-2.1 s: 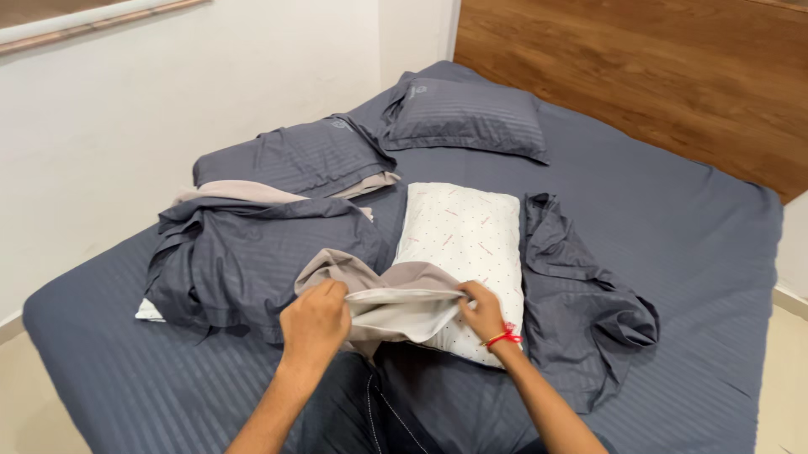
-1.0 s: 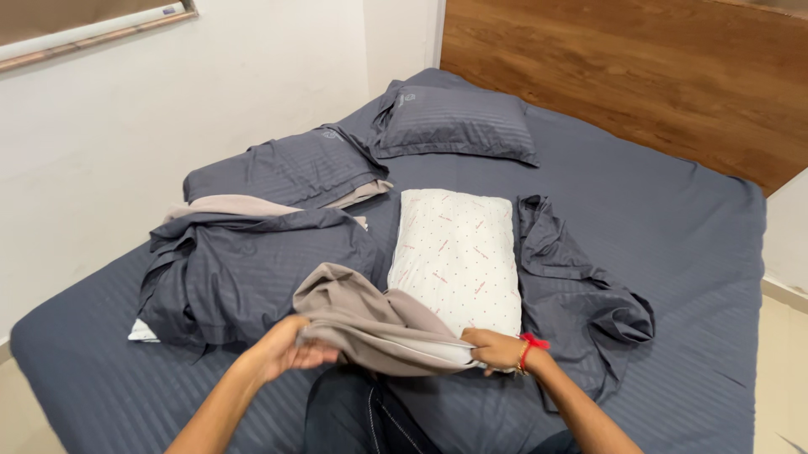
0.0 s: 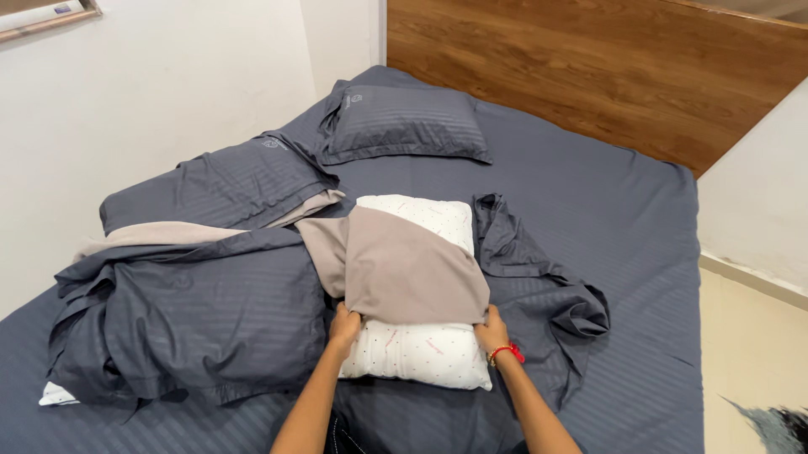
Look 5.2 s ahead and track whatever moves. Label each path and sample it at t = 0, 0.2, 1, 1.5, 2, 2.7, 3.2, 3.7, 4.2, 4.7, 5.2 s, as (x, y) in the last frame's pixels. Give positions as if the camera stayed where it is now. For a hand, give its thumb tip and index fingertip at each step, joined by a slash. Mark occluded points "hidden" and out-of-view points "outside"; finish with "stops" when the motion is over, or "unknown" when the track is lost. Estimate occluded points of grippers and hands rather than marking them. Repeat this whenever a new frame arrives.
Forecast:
beige pillowcase: (404, 267) (408, 303) (452, 186) (440, 279) (449, 305) (443, 265) (432, 272) (424, 271) (426, 275) (431, 274) (423, 277)
white dotted pillow: (415, 296) (410, 353) (447, 409) (447, 409) (447, 409) (447, 409) (447, 409) (447, 409) (454, 417) (457, 415) (449, 422)
left hand: (355, 304)/(347, 298) (344, 341)/(334, 318) (356, 153)/(366, 122) (362, 340)/(355, 322) (372, 387)/(373, 363) (365, 289)/(350, 270) (381, 320)/(367, 313) (384, 318)/(362, 304) (378, 321)/(361, 306) (379, 326)/(375, 316) (390, 341)/(389, 338)
right hand: (476, 319)/(484, 301) (488, 369)/(481, 345) (525, 219)/(538, 178) (484, 347)/(488, 341) (524, 377)/(512, 357) (525, 280)/(532, 265) (499, 317)/(500, 311) (449, 338)/(451, 319) (372, 367)/(392, 338) (399, 343)/(415, 329) (407, 328)/(417, 311)

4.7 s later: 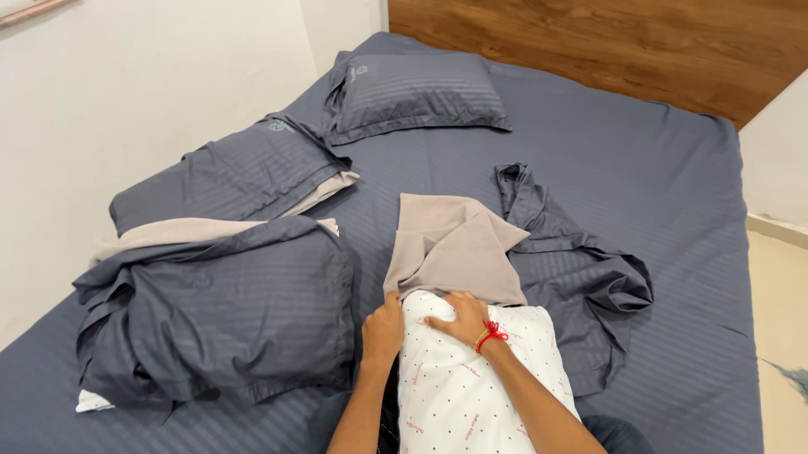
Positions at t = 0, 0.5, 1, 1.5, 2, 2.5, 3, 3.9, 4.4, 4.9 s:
beige pillowcase: (452, 250) (445, 254) (450, 262) (451, 272) (451, 268) (450, 264) (452, 266) (456, 269) (458, 271) (466, 268)
white dotted pillow: (480, 385) (473, 393) (482, 406) (474, 438) (475, 434) (475, 427) (471, 431) (463, 432) (460, 429) (467, 414)
left hand: (402, 307)/(396, 297) (416, 322)/(414, 319) (408, 330)/(401, 317) (411, 355)/(402, 337) (397, 353)/(397, 348) (488, 335)/(461, 299) (508, 324)/(495, 306) (493, 323)/(493, 306) (497, 329)/(500, 316) (438, 332)/(439, 319)
right hand: (425, 323)/(440, 307) (431, 308)/(441, 290) (517, 298)/(522, 282) (522, 317)/(531, 309) (522, 301)/(523, 299) (518, 301)/(513, 299) (513, 304)/(506, 300) (517, 319)/(527, 303) (517, 354)/(533, 328) (518, 326)/(523, 321)

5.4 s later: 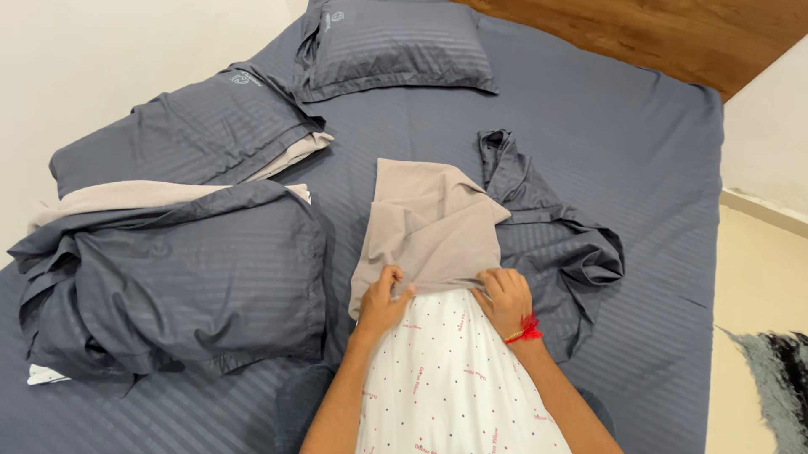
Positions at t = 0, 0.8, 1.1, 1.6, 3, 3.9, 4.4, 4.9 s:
beige pillowcase: (429, 230) (425, 231) (425, 231) (428, 236) (424, 257) (431, 253) stops
white dotted pillow: (444, 375) (443, 374) (444, 376) (444, 374) (443, 409) (464, 445) (471, 448) (458, 430)
left hand: (409, 290)/(401, 281) (418, 299)/(417, 289) (418, 295)/(420, 290) (370, 301)/(361, 289) (369, 337)/(363, 321) (381, 322)/(377, 303) (381, 325)/(378, 305) (394, 322)/(391, 315)
right hand: (474, 291)/(481, 279) (459, 296)/(461, 285) (456, 299)/(462, 284) (498, 307)/(501, 282) (493, 335)/(495, 328) outside outside (423, 356)/(440, 351)

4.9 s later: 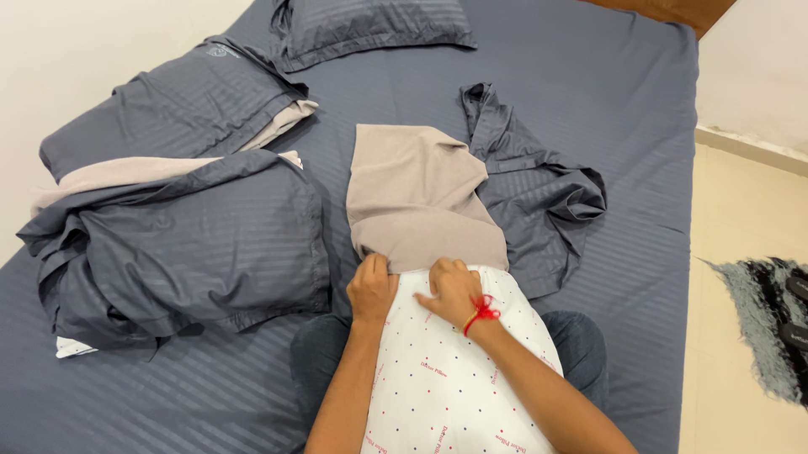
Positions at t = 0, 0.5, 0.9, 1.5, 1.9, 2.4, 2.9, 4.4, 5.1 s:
white dotted pillow: (454, 357) (449, 349) (448, 345) (450, 346) (446, 351) (443, 348) (441, 340) stops
left hand: (388, 268)/(384, 261) (372, 279)/(359, 267) (381, 283)/(377, 268) (371, 293)/(368, 274) (367, 290)/(361, 271) (379, 289)/(368, 282) (367, 269)/(360, 254) (371, 280)/(364, 269) (367, 285)/(352, 274)
right hand: (416, 293)/(432, 286) (503, 265)/(503, 249) (489, 277)/(489, 268) (507, 271)/(509, 261) (501, 270)/(512, 259) (484, 277)/(483, 271) (481, 266)/(481, 268) (479, 270)/(484, 263) (502, 269)/(504, 251)

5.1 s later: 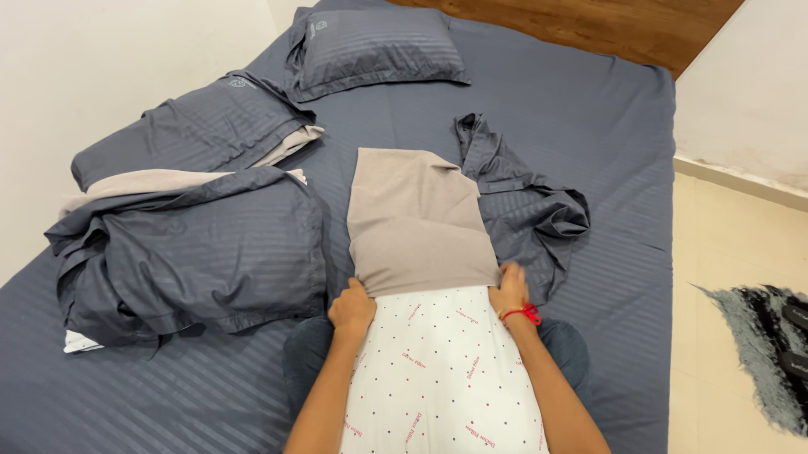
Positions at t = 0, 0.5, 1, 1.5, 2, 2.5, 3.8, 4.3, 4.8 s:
beige pillowcase: (418, 223) (420, 222) (417, 221) (408, 226) (416, 215) (418, 219) (405, 209) (433, 218) (425, 221)
white dotted pillow: (437, 357) (439, 355) (434, 349) (424, 353) (428, 336) (436, 342) (432, 326) (451, 333) (437, 341)
left hand: (367, 298)/(353, 288) (371, 298)/(370, 281) (362, 300)/(355, 281) (350, 311)/(347, 308) (353, 297)/(345, 278) (427, 272)/(438, 256) (409, 201)/(410, 202) (448, 287)/(447, 252) (376, 295)/(363, 288)
right hand: (497, 286)/(499, 268) (495, 283)/(491, 265) (487, 282)/(486, 265) (479, 289)/(480, 287) (480, 271)/(482, 262) (472, 275)/(475, 260) (467, 280)/(482, 263) (496, 281)/(498, 274) (496, 296)/(503, 274)

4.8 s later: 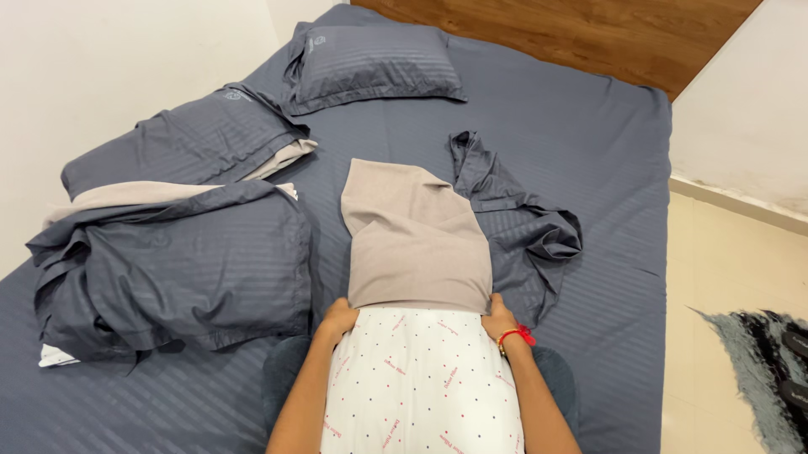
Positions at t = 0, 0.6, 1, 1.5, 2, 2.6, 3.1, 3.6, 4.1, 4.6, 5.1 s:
beige pillowcase: (414, 240) (414, 234) (409, 234) (403, 226) (401, 237) (408, 236) (398, 235) (398, 235) (400, 240) (405, 242) (403, 246)
white dotted pillow: (423, 362) (422, 348) (416, 345) (410, 340) (409, 349) (415, 351) stops
left hand: (362, 314)/(350, 305) (351, 298)/(350, 276) (342, 309)/(337, 286) (342, 303)/(340, 285) (345, 316)/(347, 309) (347, 315)/(347, 309) (357, 318)/(356, 303) (369, 297)/(369, 297) (341, 308)/(348, 294) (341, 309)/(347, 293) (339, 322)/(346, 317)
right hand: (484, 317)/(492, 294) (478, 297)/(487, 273) (482, 294)/(487, 272) (471, 290)/(468, 276) (468, 313)/(464, 305) (474, 303)/(476, 283) (463, 301)/(456, 282) (446, 288)/(450, 288) (468, 297)/(471, 288) (477, 296)/(480, 299) (470, 292)/(478, 294)

